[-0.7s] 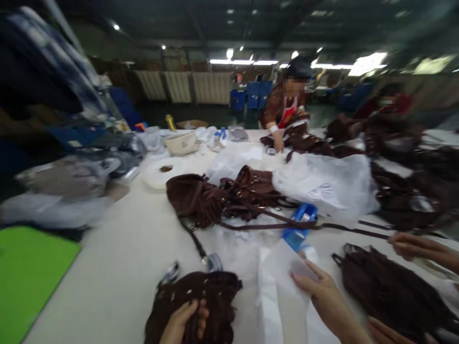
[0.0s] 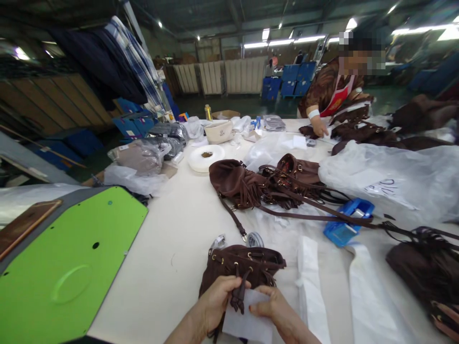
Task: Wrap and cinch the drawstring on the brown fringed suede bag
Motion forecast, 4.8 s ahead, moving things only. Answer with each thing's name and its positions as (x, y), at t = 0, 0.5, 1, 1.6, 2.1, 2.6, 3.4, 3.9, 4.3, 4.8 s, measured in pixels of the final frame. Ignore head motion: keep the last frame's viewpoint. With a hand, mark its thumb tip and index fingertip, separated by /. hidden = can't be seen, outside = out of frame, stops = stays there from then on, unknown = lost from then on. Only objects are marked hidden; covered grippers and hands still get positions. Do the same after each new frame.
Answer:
white tissue paper piece: (248, 317) (244, 301) (241, 292) (238, 286) (247, 282) (250, 282) (246, 293) stops
left hand: (245, 280)/(249, 286) (243, 280)/(245, 288) (233, 279)/(235, 270) (233, 279)/(227, 271) (236, 284)/(234, 284) (240, 279)/(241, 286) (240, 274)/(234, 278) (244, 272)/(241, 287) stops
right hand: (255, 312)/(251, 301) (245, 293)/(245, 289) (244, 286)/(240, 284) (241, 281)/(237, 279) (244, 278)/(241, 277) (243, 283)/(246, 286) (245, 280)/(244, 284) (245, 284)/(243, 284) (246, 281)/(245, 280) (247, 274)/(248, 283)

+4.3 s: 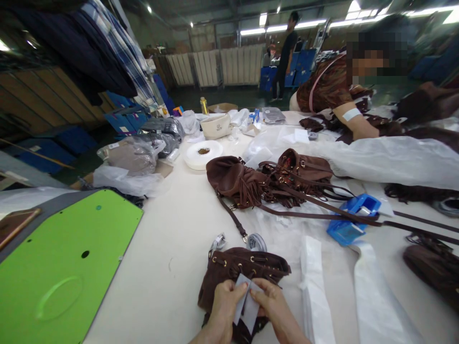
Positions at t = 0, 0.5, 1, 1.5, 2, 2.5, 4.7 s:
left hand: (249, 281)/(241, 293) (246, 279)/(243, 291) (246, 281)/(249, 287) (251, 285)/(251, 289) (249, 288)/(246, 292) (253, 284)/(250, 294) unknown
right hand: (247, 290)/(246, 287) (248, 281)/(249, 290) (253, 285)/(253, 291) (264, 287)/(258, 283) (250, 285)/(248, 290) (250, 282)/(250, 287) (340, 230)/(335, 226)

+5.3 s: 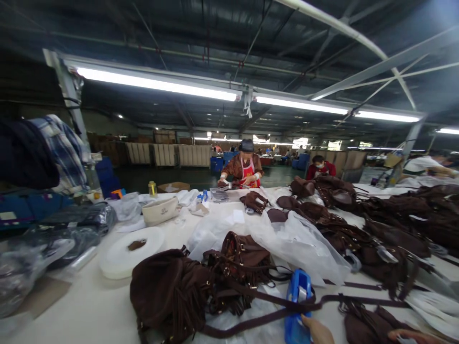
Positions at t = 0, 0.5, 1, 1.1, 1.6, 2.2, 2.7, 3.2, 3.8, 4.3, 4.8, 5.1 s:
right hand: (299, 311)/(305, 324) (298, 343)/outside outside outside outside outside outside outside outside outside outside outside

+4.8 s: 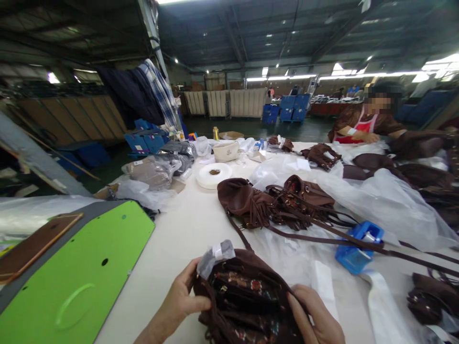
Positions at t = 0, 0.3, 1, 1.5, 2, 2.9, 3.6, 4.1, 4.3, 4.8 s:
brown fringed suede bag: (247, 301) (247, 311) (229, 317) (230, 314) (228, 311) (225, 303) (220, 299) (221, 303) stops
white tissue paper piece: (232, 313) (225, 304) (211, 283) (223, 253) stops
left hand: (212, 303)/(209, 259) (213, 290)/(211, 272) (193, 255)/(192, 257) (202, 283)/(196, 270) (184, 289)/(180, 294) (194, 264)/(196, 267) (190, 287)/(191, 286) (190, 298)/(189, 288) (192, 277)/(193, 288) (185, 290)/(189, 300)
right hand: (290, 303)/(286, 300) (286, 285)/(290, 302) (262, 278)/(260, 268) (262, 286)/(263, 272) (247, 342)/(249, 314) (237, 299)/(233, 292) (204, 280)/(193, 266) (198, 271)/(198, 281) (200, 278)/(193, 280) (205, 274)/(203, 277)

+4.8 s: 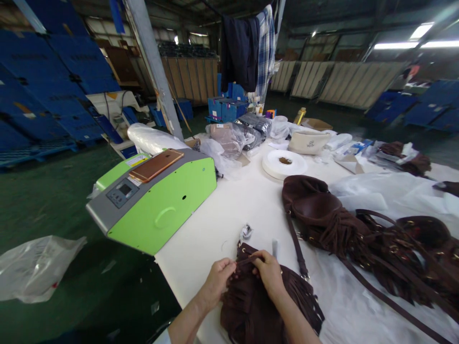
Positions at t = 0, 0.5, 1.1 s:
left hand: (237, 263)/(236, 273) (239, 257)/(237, 266) (230, 244)/(229, 252)
right hand: (253, 258)/(250, 259) (243, 267)/(241, 263) (258, 255)/(258, 260)

